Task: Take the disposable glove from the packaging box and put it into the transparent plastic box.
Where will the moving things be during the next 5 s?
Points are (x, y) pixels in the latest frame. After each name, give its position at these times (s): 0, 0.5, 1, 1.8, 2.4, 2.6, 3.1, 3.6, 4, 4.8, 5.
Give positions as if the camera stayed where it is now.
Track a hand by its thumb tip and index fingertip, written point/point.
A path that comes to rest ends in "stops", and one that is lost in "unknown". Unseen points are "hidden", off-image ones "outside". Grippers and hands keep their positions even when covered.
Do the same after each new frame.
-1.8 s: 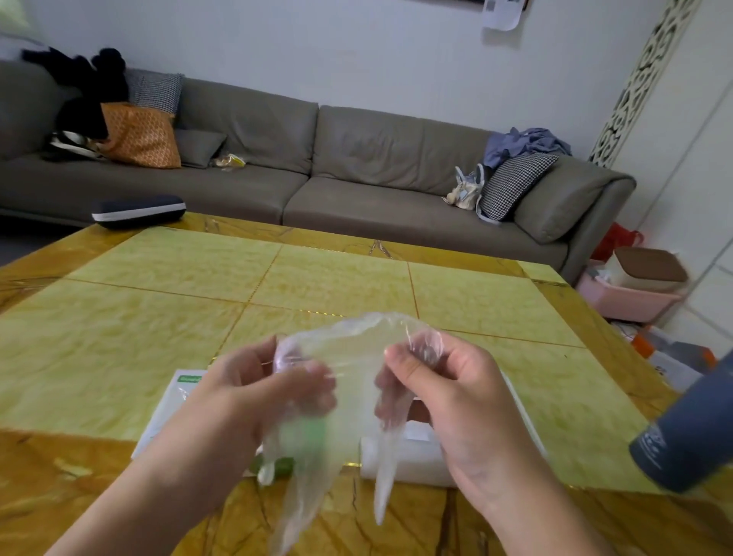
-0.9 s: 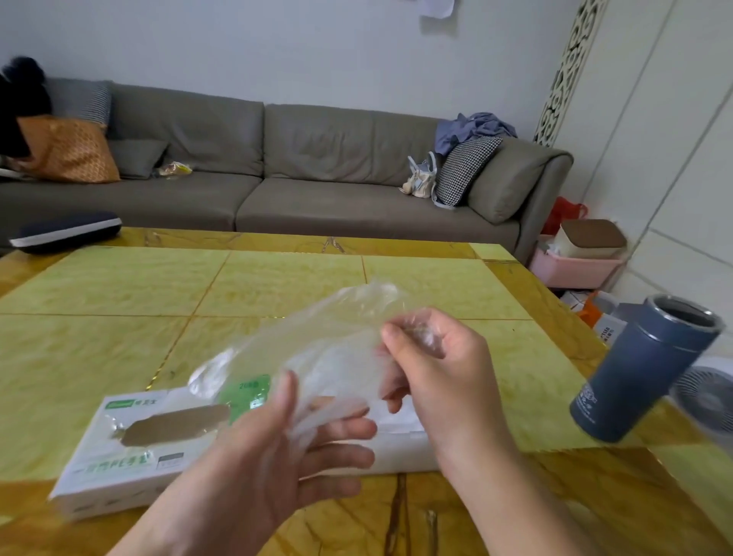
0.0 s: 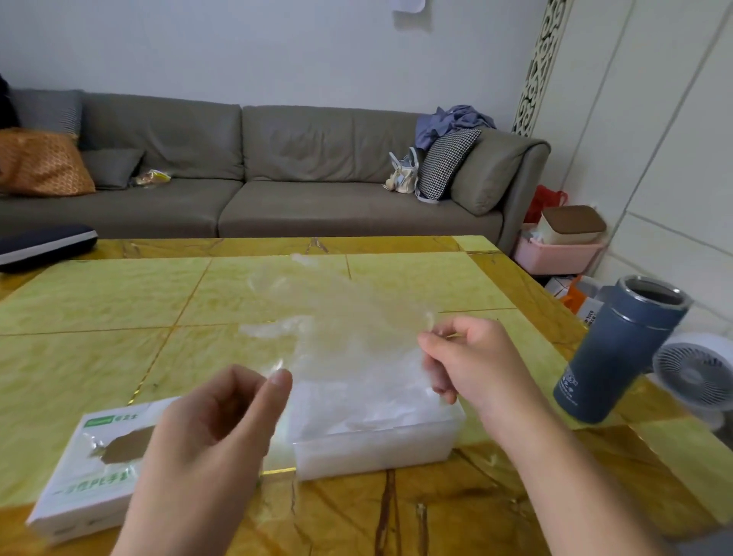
clear disposable plastic glove: (349, 327) (378, 377) (391, 387) (386, 405) (376, 411) (377, 407) hidden hidden hidden hidden hidden
clear disposable plastic glove: hidden hidden hidden hidden hidden hidden hidden hidden (145, 428) (271, 383) (263, 416)
left hand: (303, 377)/(276, 424) (388, 398)/(365, 338) (384, 419)/(362, 382) (377, 380)/(381, 382) (366, 428)/(342, 414) (358, 412)/(349, 413) (200, 386)/(215, 394) (171, 440)/(153, 467) (155, 392)/(146, 392) (226, 375)/(220, 348) (254, 372)/(241, 311)
right hand: (427, 338)/(428, 346) (442, 364)/(447, 372) (438, 379)/(432, 319) (387, 438)/(382, 411) (401, 443)/(389, 388) (408, 427)/(392, 395) (346, 378)/(320, 357) (224, 483)/(202, 454) (230, 486)/(206, 449) (281, 350)/(280, 356) (291, 368)/(265, 328)

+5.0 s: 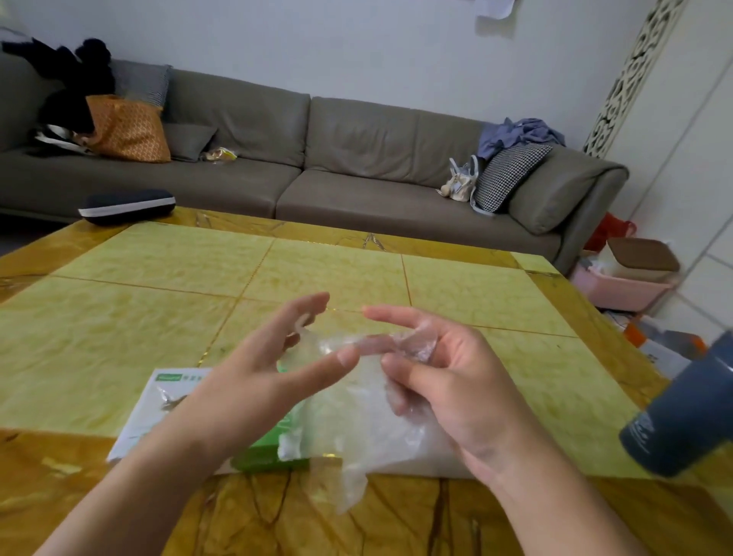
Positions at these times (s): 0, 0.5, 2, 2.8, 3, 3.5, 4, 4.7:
clear disposable plastic glove: (355, 401) (352, 377) (386, 364) (460, 382) (455, 391) (450, 406) (441, 408) (444, 401)
left hand: (363, 356)/(343, 295) (316, 343)/(310, 319) (344, 347)/(354, 352) (482, 383)/(461, 324) (457, 419)/(436, 366) (457, 438)/(425, 389) (447, 402)/(427, 372) (447, 392)/(430, 372)
right hand: (383, 359)/(367, 315) (420, 335)/(431, 350) (468, 324)/(465, 327) (507, 361)/(507, 376) (515, 372)/(518, 384) (485, 376)/(475, 362) (473, 425)/(449, 396) (491, 432)/(452, 396)

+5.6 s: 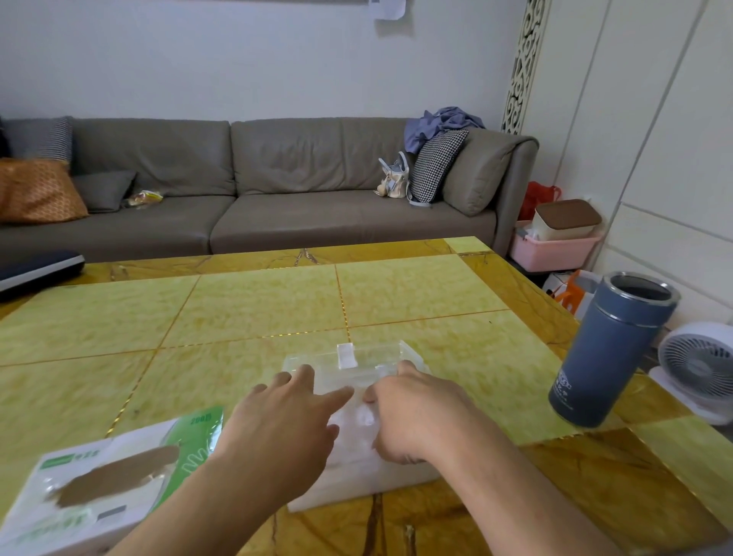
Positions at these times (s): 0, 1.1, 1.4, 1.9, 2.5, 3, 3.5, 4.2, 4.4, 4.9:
clear disposable plastic glove: hidden hidden hidden hidden (138, 463) (148, 371) (198, 418) (258, 433) (252, 428) (268, 400)
left hand: (349, 412)/(365, 363) (331, 423)/(330, 432) (302, 410)/(325, 391) (138, 493)/(132, 512) (124, 440)/(120, 452) (80, 384)/(107, 378) (158, 409)/(235, 412) (190, 395)/(213, 428) (192, 390)/(216, 431) (172, 386)/(195, 400)
right hand: (394, 432)/(371, 401) (390, 435)/(387, 410) (379, 397)/(375, 390) (182, 526)/(152, 487) (191, 530)/(166, 475) (178, 520)/(157, 461) (187, 386)/(216, 379) (306, 347)/(293, 360) (289, 368)/(288, 368) (324, 355)/(319, 361)

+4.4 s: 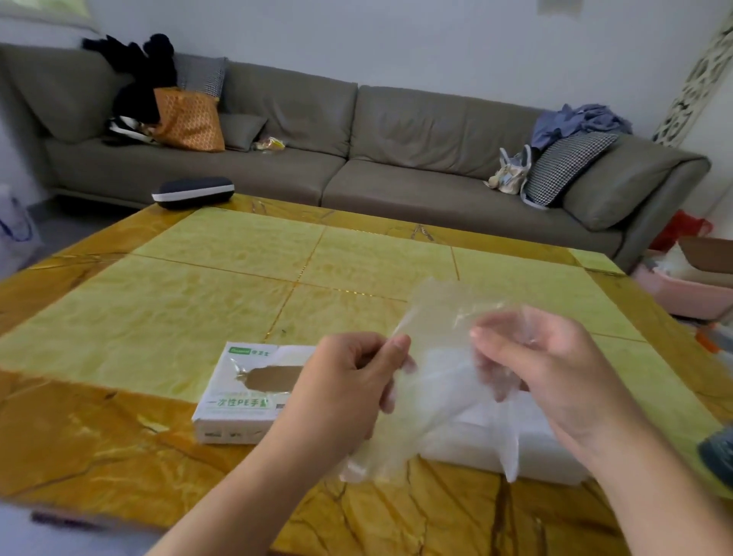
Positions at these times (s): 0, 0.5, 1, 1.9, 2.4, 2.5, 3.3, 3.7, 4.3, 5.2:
clear disposable plastic glove: (441, 378) (457, 358) (474, 346) (530, 366) (534, 389) (535, 391) (509, 396) (507, 414) (502, 408) (492, 384)
left hand: (400, 328)/(411, 370) (386, 319)/(400, 337) (419, 348)/(421, 361) (551, 388)/(534, 334) (557, 435)/(510, 368) (547, 431)/(505, 373) (523, 426)/(483, 384) (462, 407)/(460, 391) (468, 398)/(471, 395) (541, 451)/(502, 439)
right hand: (479, 335)/(476, 334) (509, 332)/(504, 336) (533, 326)/(525, 340) (582, 367)/(587, 384) (611, 394)/(609, 391) (611, 396)/(611, 387) (549, 432)/(514, 401) (560, 426)/(558, 425) (556, 428)/(524, 379) (534, 420)/(538, 409)

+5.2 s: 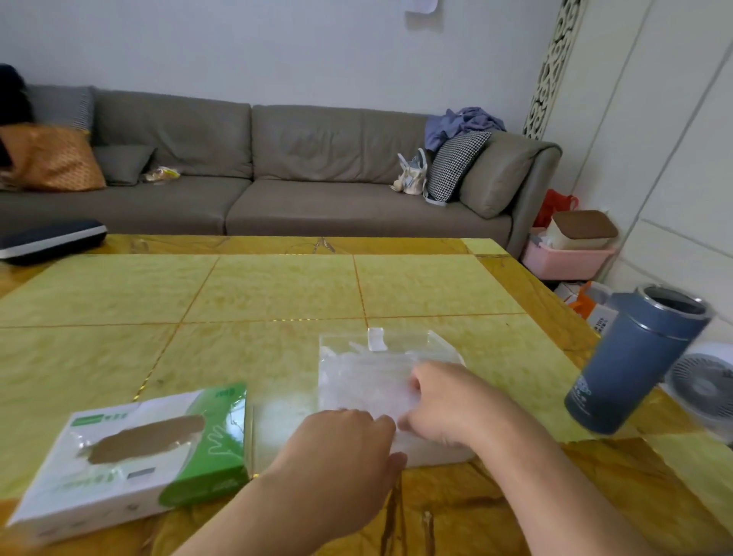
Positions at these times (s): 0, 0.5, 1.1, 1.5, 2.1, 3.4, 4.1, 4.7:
clear disposable plastic glove: (372, 390) (402, 393) (403, 398) hidden hidden hidden hidden hidden
clear disposable plastic glove: hidden hidden hidden hidden hidden (245, 405) (250, 417) (228, 404)
left hand: (408, 449)/(378, 445) (355, 377)/(364, 362) (369, 404)/(373, 411) (290, 363)/(312, 351) (175, 464)/(182, 458) (241, 392)/(250, 389) (203, 352)/(238, 378) (175, 344)/(202, 358)
right hand: (410, 417)/(418, 404) (413, 390)/(418, 374) (420, 409)/(421, 396) (427, 358)/(417, 379) (202, 535)/(191, 458) (279, 351)/(290, 311) (303, 378)/(302, 394) (286, 349)/(292, 367)

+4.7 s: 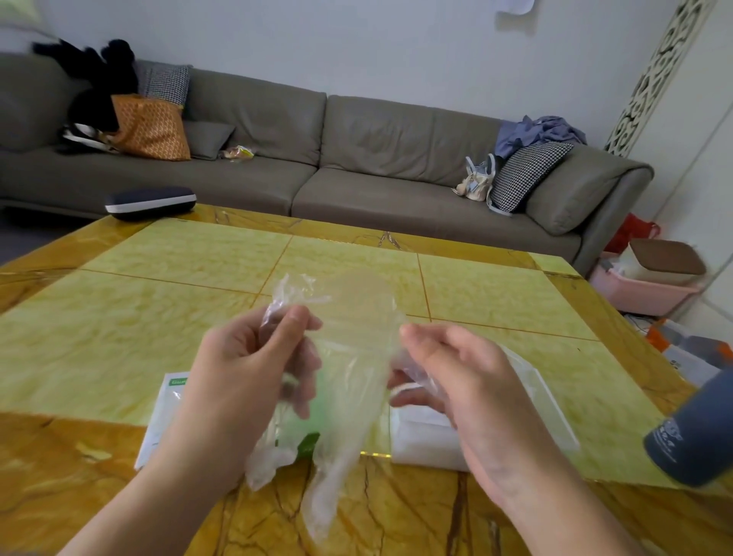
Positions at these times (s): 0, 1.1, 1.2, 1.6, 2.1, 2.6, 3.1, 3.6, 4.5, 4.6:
clear disposable plastic glove: (341, 378) (354, 409) (368, 445) (403, 399) (396, 393) (401, 383) (405, 370) (411, 364) (525, 294) (528, 291)
left hand: (301, 314)/(320, 332) (321, 327)/(334, 355) (353, 363)/(348, 403) (321, 362)/(328, 363) (319, 338)/(326, 348) (356, 378)/(342, 381) (301, 339)/(309, 339) (330, 346)/(330, 355) (336, 334)/(349, 347) (350, 341)/(362, 353)
right hand: (402, 337)/(396, 355) (367, 368)/(390, 282) (357, 389)/(367, 341) (459, 322)/(452, 342) (462, 323)/(455, 344) (464, 321)/(454, 340) (491, 312)/(479, 330) (495, 310)/(481, 334) (598, 298)/(589, 297) (586, 318)/(573, 321)

